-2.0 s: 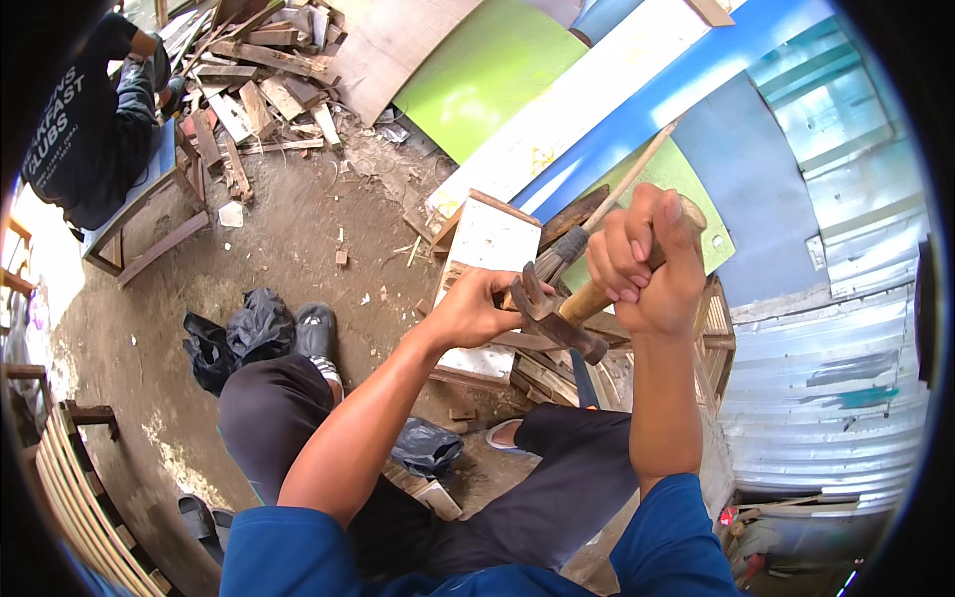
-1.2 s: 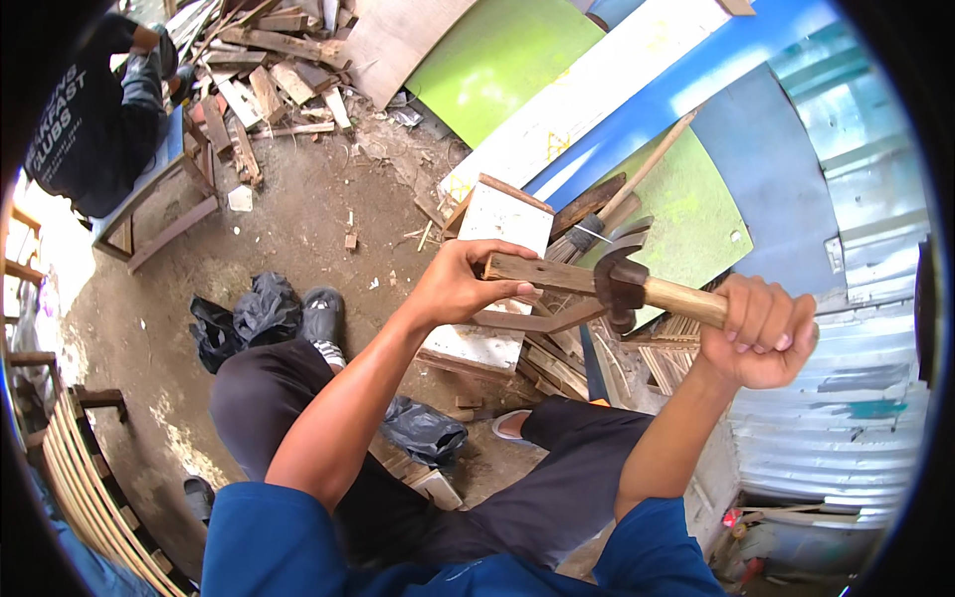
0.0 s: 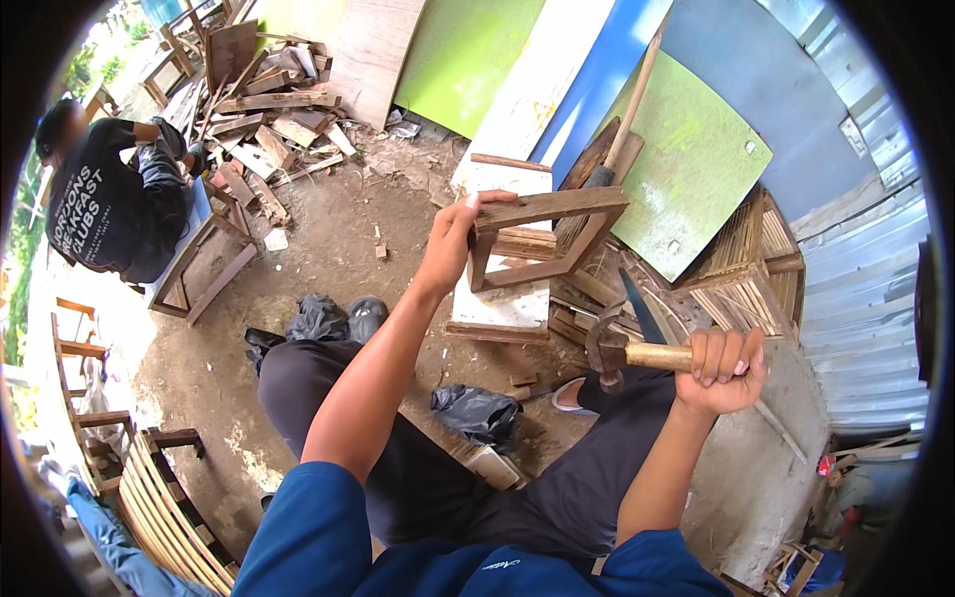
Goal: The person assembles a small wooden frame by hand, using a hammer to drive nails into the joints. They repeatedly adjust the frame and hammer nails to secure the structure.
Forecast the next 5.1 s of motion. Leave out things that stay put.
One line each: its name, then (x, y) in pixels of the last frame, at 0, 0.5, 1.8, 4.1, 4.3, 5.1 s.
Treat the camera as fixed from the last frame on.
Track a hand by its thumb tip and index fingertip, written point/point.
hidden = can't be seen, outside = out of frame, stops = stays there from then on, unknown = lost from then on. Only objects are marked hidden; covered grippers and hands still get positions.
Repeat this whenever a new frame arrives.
claw hammer with wooden handle: (648, 355) (590, 328) (552, 346) (479, 385) stops
small metal nail: hidden hidden hidden hidden (545, 326) (547, 230)
right hand: (760, 348)/(743, 369) (663, 299)/(654, 323) (614, 299)/(606, 322) (524, 320)/(537, 324) (531, 314)/(546, 321) (568, 226)/(573, 210)

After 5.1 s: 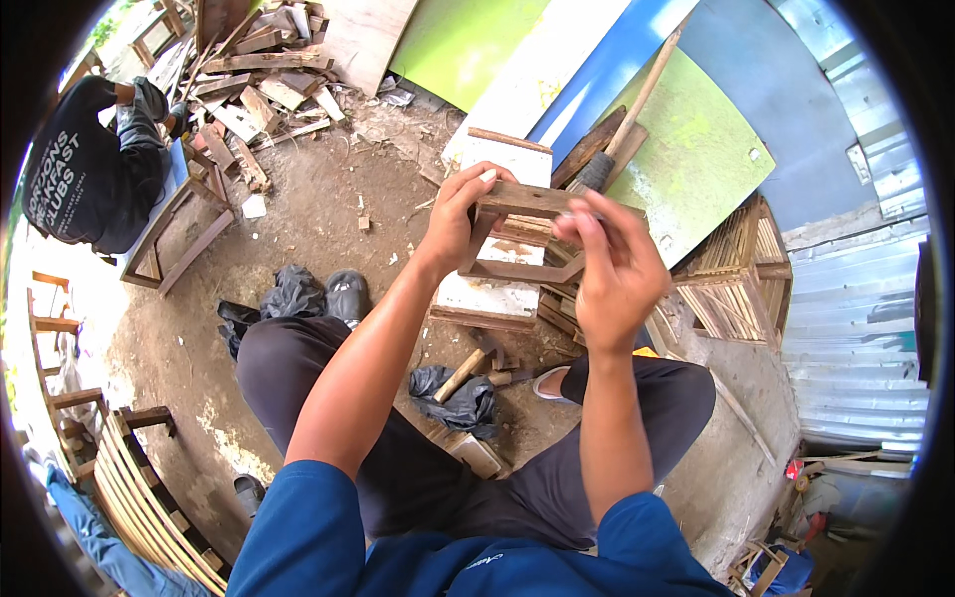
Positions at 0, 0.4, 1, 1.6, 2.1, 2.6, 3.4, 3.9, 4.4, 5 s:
small metal nail: (561, 218) (499, 178) (495, 175) (494, 174) (492, 175) (492, 176) (491, 182) (484, 188) (498, 187) (495, 192)
left hand: (491, 175)/(513, 186) (491, 181)/(514, 184) (489, 176)/(508, 179) (487, 173)/(505, 180) (487, 173)/(507, 176) (486, 174)/(507, 178) (487, 179)/(508, 187) (465, 181)/(487, 182) (504, 203)/(493, 197) (499, 199)/(487, 204)
right hand: (583, 217)/(591, 200) (512, 182)/(515, 172) (504, 179)/(509, 169) (505, 178)/(511, 171) (504, 179)/(508, 169) (502, 177)/(505, 172) (502, 187)/(507, 180) (506, 191)/(512, 190) (521, 185)/(515, 190) (596, 257)/(573, 257)

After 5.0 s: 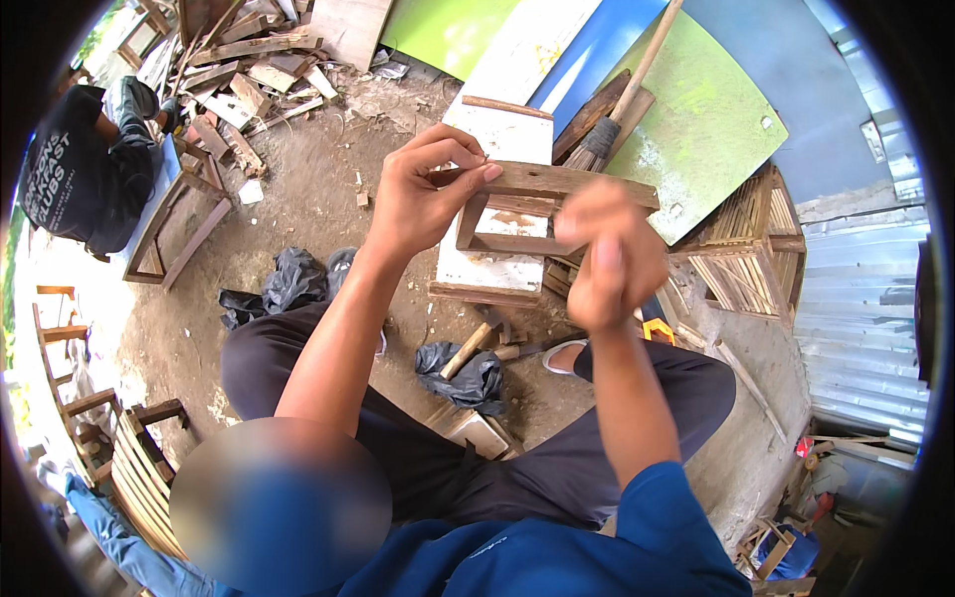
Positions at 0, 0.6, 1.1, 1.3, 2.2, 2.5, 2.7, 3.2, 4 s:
claw hammer with wooden handle: (470, 346) (467, 352) (488, 357) (506, 369) (588, 168) (579, 170) (612, 138) (602, 170) (618, 120)
left hand: (492, 170)/(479, 176) (491, 172)/(478, 179) (490, 171)/(475, 176) (486, 170)/(473, 177) (497, 177)/(487, 184) (497, 176)/(488, 182) (496, 181)/(487, 183) (488, 204)/(486, 179) (490, 200)/(483, 170)
right hand: (599, 231)/(574, 232) (470, 331)/(480, 341) (486, 327)/(488, 334) (502, 356)/(499, 365) (591, 206)/(582, 132) (590, 207)/(576, 132) (613, 191)/(609, 105) (605, 217)/(601, 152) (619, 176)/(622, 95)

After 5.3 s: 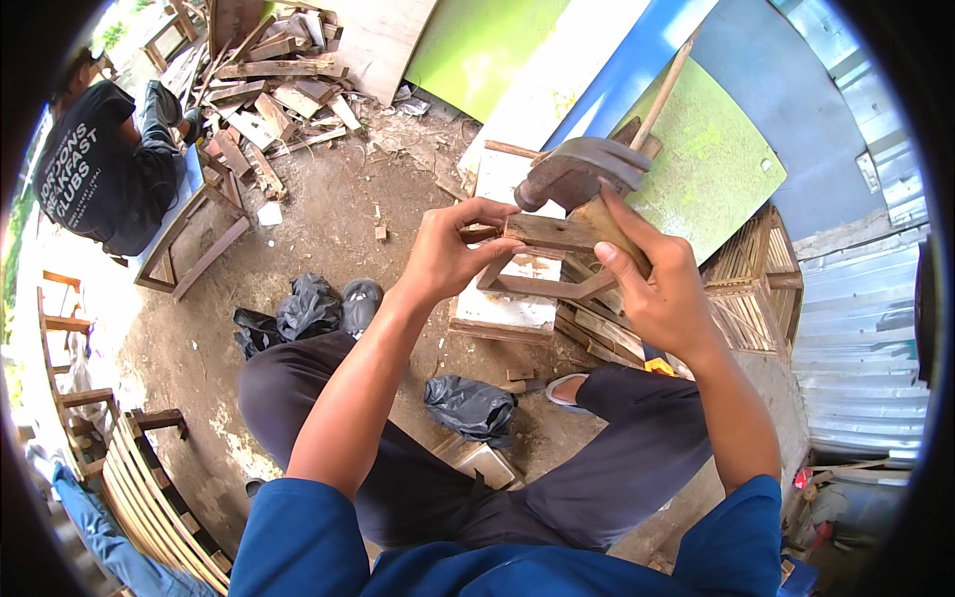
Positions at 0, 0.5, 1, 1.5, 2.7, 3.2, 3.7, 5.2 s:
claw hammer with wooden handle: (603, 218) (611, 229) (599, 238) (642, 247) (635, 290) (618, 283) (607, 281) (692, 333)
small wooden frame: (552, 257) (554, 257) (552, 259) (555, 253) (555, 255) (555, 260) (556, 259) (590, 267)
small metal nail: (518, 224) (519, 223) (519, 223) (520, 222) (513, 225) (515, 231) (514, 229) (569, 236)
left hand: (516, 243)/(512, 215) (517, 242)/(515, 211) (521, 243)/(511, 216) (520, 241)/(515, 204) (524, 252)/(510, 228) (518, 264)/(520, 223) (517, 262)/(521, 222) (556, 209)/(569, 211)
right hand: (606, 246)/(604, 194) (610, 245)/(613, 184) (600, 257)/(604, 202) (635, 277)/(648, 224) (628, 313)/(636, 267) (607, 300)/(607, 259) (598, 299)/(598, 258) (705, 371)/(693, 313)

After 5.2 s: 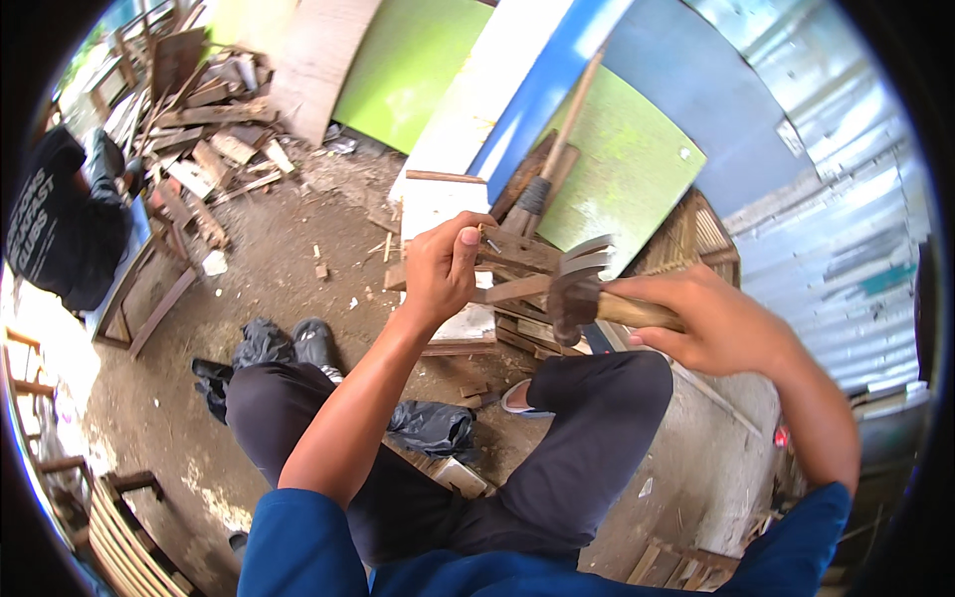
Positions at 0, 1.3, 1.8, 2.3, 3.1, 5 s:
claw hammer with wooden handle: (619, 309) (758, 361) (641, 338) (647, 324) (651, 318) (588, 236)
small wooden frame: (515, 269) (550, 283) (543, 292) (551, 309) (553, 322) (518, 284)
left hand: (476, 221)/(490, 222) (529, 229)/(524, 243) (526, 246)/(521, 258) (543, 268)/(541, 273) (546, 291)/(545, 290) (491, 256)/(488, 252)
right hand: (639, 340)/(617, 291) (864, 295)/(845, 293) (744, 246)/(717, 279) (734, 196)/(712, 252) (677, 153)/(679, 221) (562, 35)/(593, 93)

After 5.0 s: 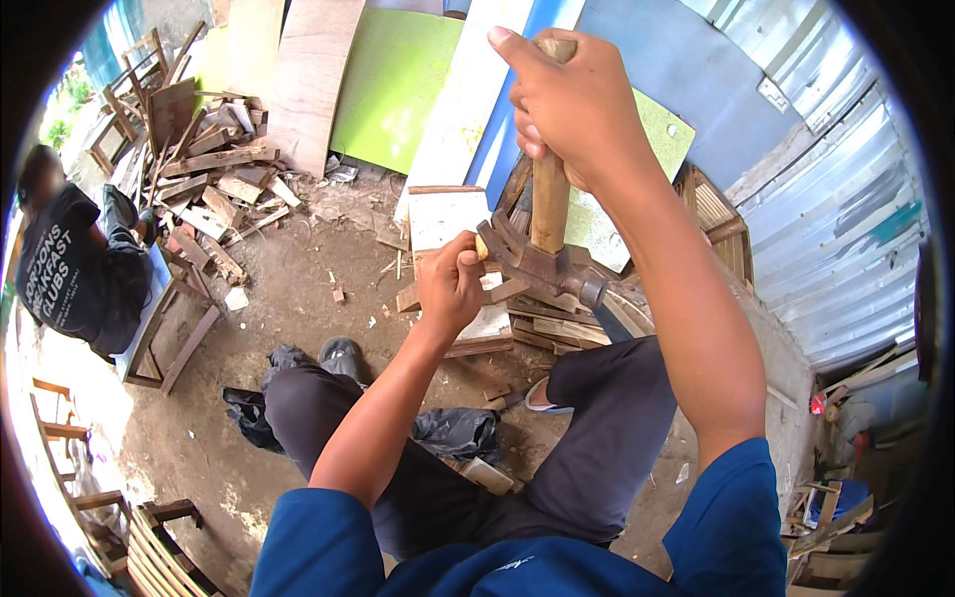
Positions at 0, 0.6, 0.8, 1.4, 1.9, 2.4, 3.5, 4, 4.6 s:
claw hammer with wooden handle: (549, 209) (564, 202) (571, 204) (557, 198) (553, 187) (600, 226) (580, 338) (578, 341) (539, 318)
small wooden frame: (510, 272) (511, 269) (516, 274) (524, 273) (521, 267) (516, 251) (489, 255) (485, 256) (483, 274)
left hand: (477, 247)/(480, 246) (509, 270)/(493, 228) (517, 281)/(503, 240) (524, 280)/(512, 244) (515, 265)/(505, 227) (494, 238)/(484, 203) (457, 231)/(439, 219) (429, 236)/(431, 219) (406, 245)/(426, 241)
right hand: (487, 35)/(527, 79) (499, 36)/(545, 97) (472, 47)/(535, 111) (410, 78)/(467, 107) (436, 49)/(493, 78) (575, 61)/(605, 124) (619, 275)/(616, 309) (612, 276)/(610, 304) (539, 254)/(544, 235)

